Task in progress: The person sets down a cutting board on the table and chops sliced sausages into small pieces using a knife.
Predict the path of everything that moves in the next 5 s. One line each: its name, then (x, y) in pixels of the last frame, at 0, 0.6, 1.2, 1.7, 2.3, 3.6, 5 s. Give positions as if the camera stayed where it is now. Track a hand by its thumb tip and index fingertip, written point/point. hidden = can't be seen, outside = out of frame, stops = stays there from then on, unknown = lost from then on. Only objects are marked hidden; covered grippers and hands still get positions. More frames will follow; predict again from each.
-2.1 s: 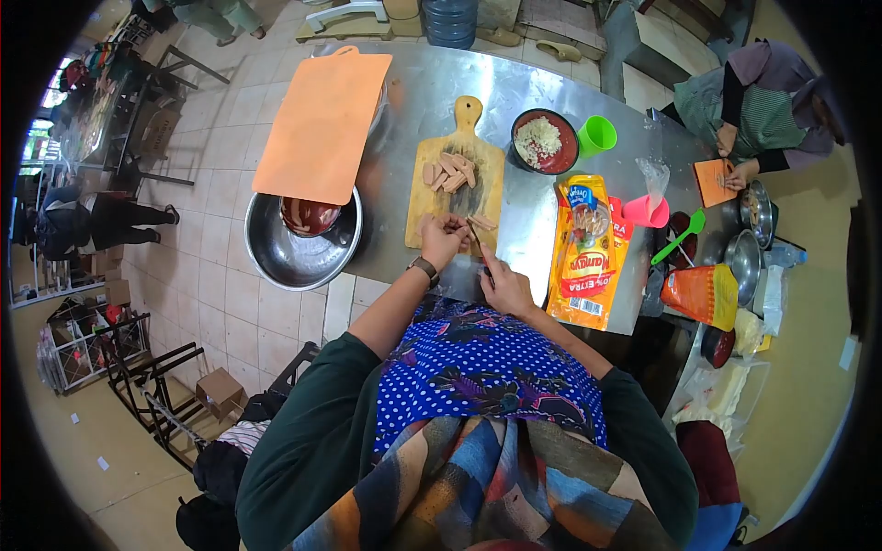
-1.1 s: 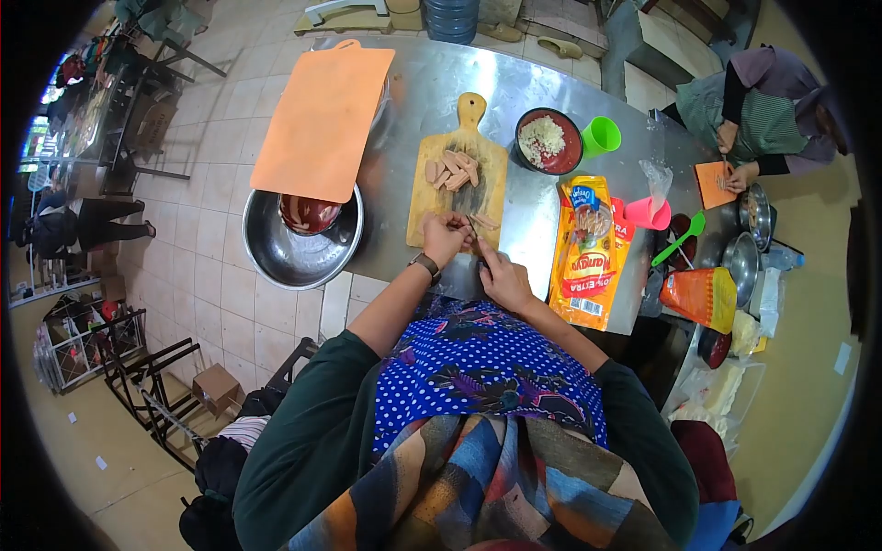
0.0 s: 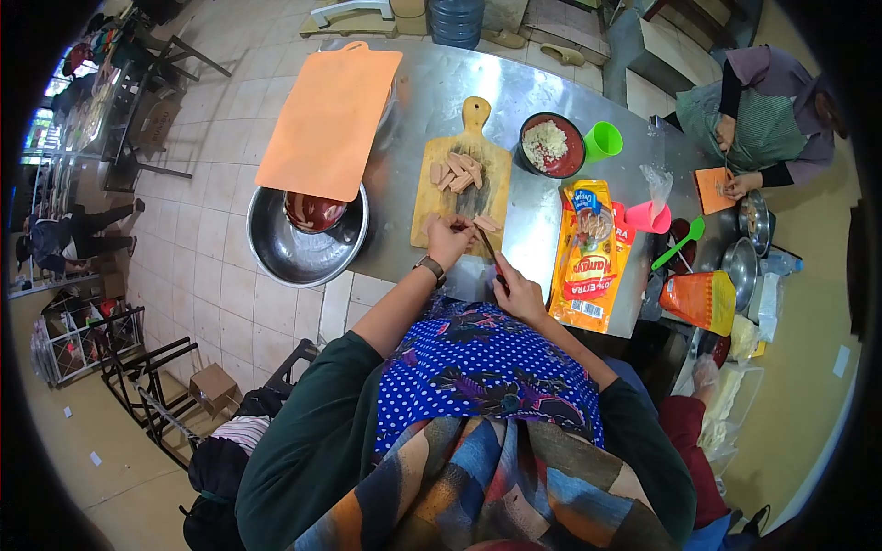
red-handled knife: (492, 255) (487, 252) (484, 246) (484, 246) (485, 252) (479, 255) (482, 236)
sausage piece: (431, 220) (431, 220) (431, 220) (431, 220) (431, 220) hidden (463, 223)
left hand: (474, 229)/(472, 227) (471, 229)/(469, 226) (471, 228)/(470, 227) (472, 231)/(471, 228) (473, 235)/(469, 228) (461, 199)/(460, 186) (469, 224)/(466, 220)
right hand: (496, 284)/(500, 251) (490, 280)/(492, 246) (488, 273)/(487, 240) (483, 267)/(482, 235) (491, 280)/(490, 248) (495, 286)/(490, 255) (489, 268)/(491, 235)

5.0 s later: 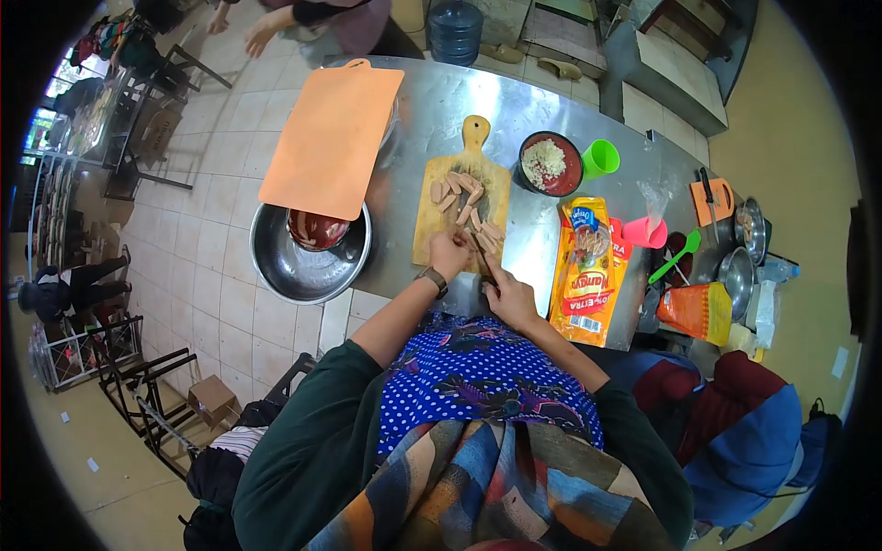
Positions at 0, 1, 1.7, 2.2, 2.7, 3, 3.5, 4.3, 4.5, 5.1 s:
left hand: (469, 243)/(466, 238) (465, 236)/(464, 232) (465, 238)/(463, 234) (465, 239)/(464, 235) (464, 240)/(462, 235) (466, 239)/(463, 235) (468, 199)/(469, 190) (459, 233)/(450, 223) (456, 235)/(453, 223) (453, 229)/(446, 215)

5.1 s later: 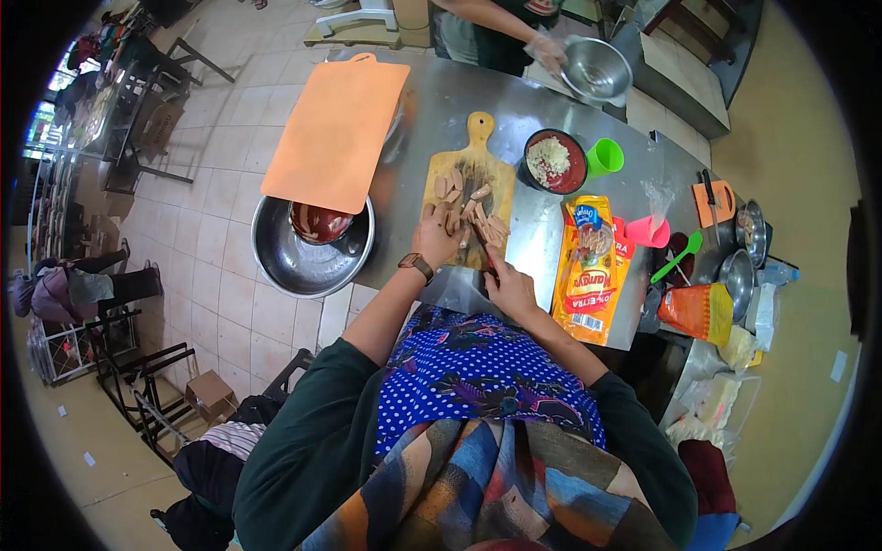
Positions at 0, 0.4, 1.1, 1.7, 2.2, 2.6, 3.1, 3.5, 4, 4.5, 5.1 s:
red-handled knife: (484, 248) (485, 249) (481, 253) (481, 251) (477, 246) (479, 256) (489, 269) (476, 252) (483, 262) stops
sausage piece: (453, 218) (456, 213) (456, 213) (456, 213) (456, 213) (456, 213) (456, 213) (456, 213) (456, 213) (457, 222) (463, 241)
left hand: (457, 225)/(450, 211) (464, 238)/(456, 237) (459, 240)/(453, 238) (464, 242)/(466, 235) (465, 239)/(465, 236) (464, 239)/(464, 236) (464, 238)/(464, 237) (462, 240)/(462, 238) (456, 224)/(452, 213) (463, 231)/(466, 223) (464, 243)/(464, 239)
right hand: (488, 277)/(491, 245) (489, 278)/(492, 246) (487, 282)/(489, 251) (488, 280)/(489, 247) (487, 280)/(483, 246) (488, 284)/(486, 251) (494, 298)/(495, 266) (483, 281)/(480, 249) (491, 289)/(489, 258) (493, 277)/(494, 244) (490, 285)/(488, 252)

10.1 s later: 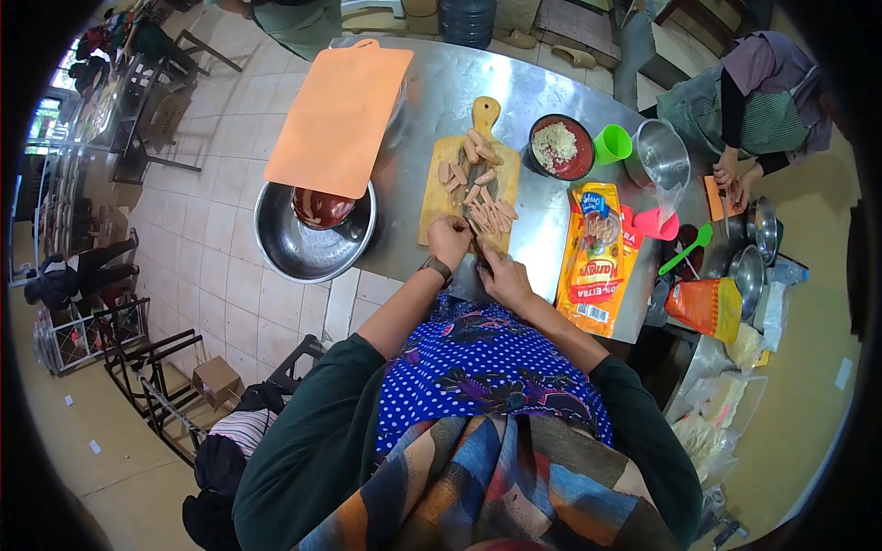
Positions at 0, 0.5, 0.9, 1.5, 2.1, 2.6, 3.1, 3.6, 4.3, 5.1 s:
red-handled knife: (480, 242) (476, 252) (478, 242) (479, 251) (475, 246) (480, 250) (482, 248) (476, 250) (484, 259) (486, 261)
left hand: (464, 228)/(463, 226) (436, 218)/(435, 214) (446, 230)/(443, 221) (457, 247)/(461, 238) (462, 249)/(466, 242) (466, 241)/(468, 229) (467, 238)/(465, 226) (462, 239)/(459, 226) (458, 236)/(459, 232) (456, 239)/(456, 236)
right hand: (482, 272)/(481, 239) (488, 277)/(484, 246) (484, 272)/(484, 239) (484, 276)/(483, 242) (481, 270)/(479, 235) (486, 278)/(486, 242) (488, 276)/(489, 243) (483, 277)/(480, 243) (498, 287)/(489, 256) (500, 292)/(492, 260)

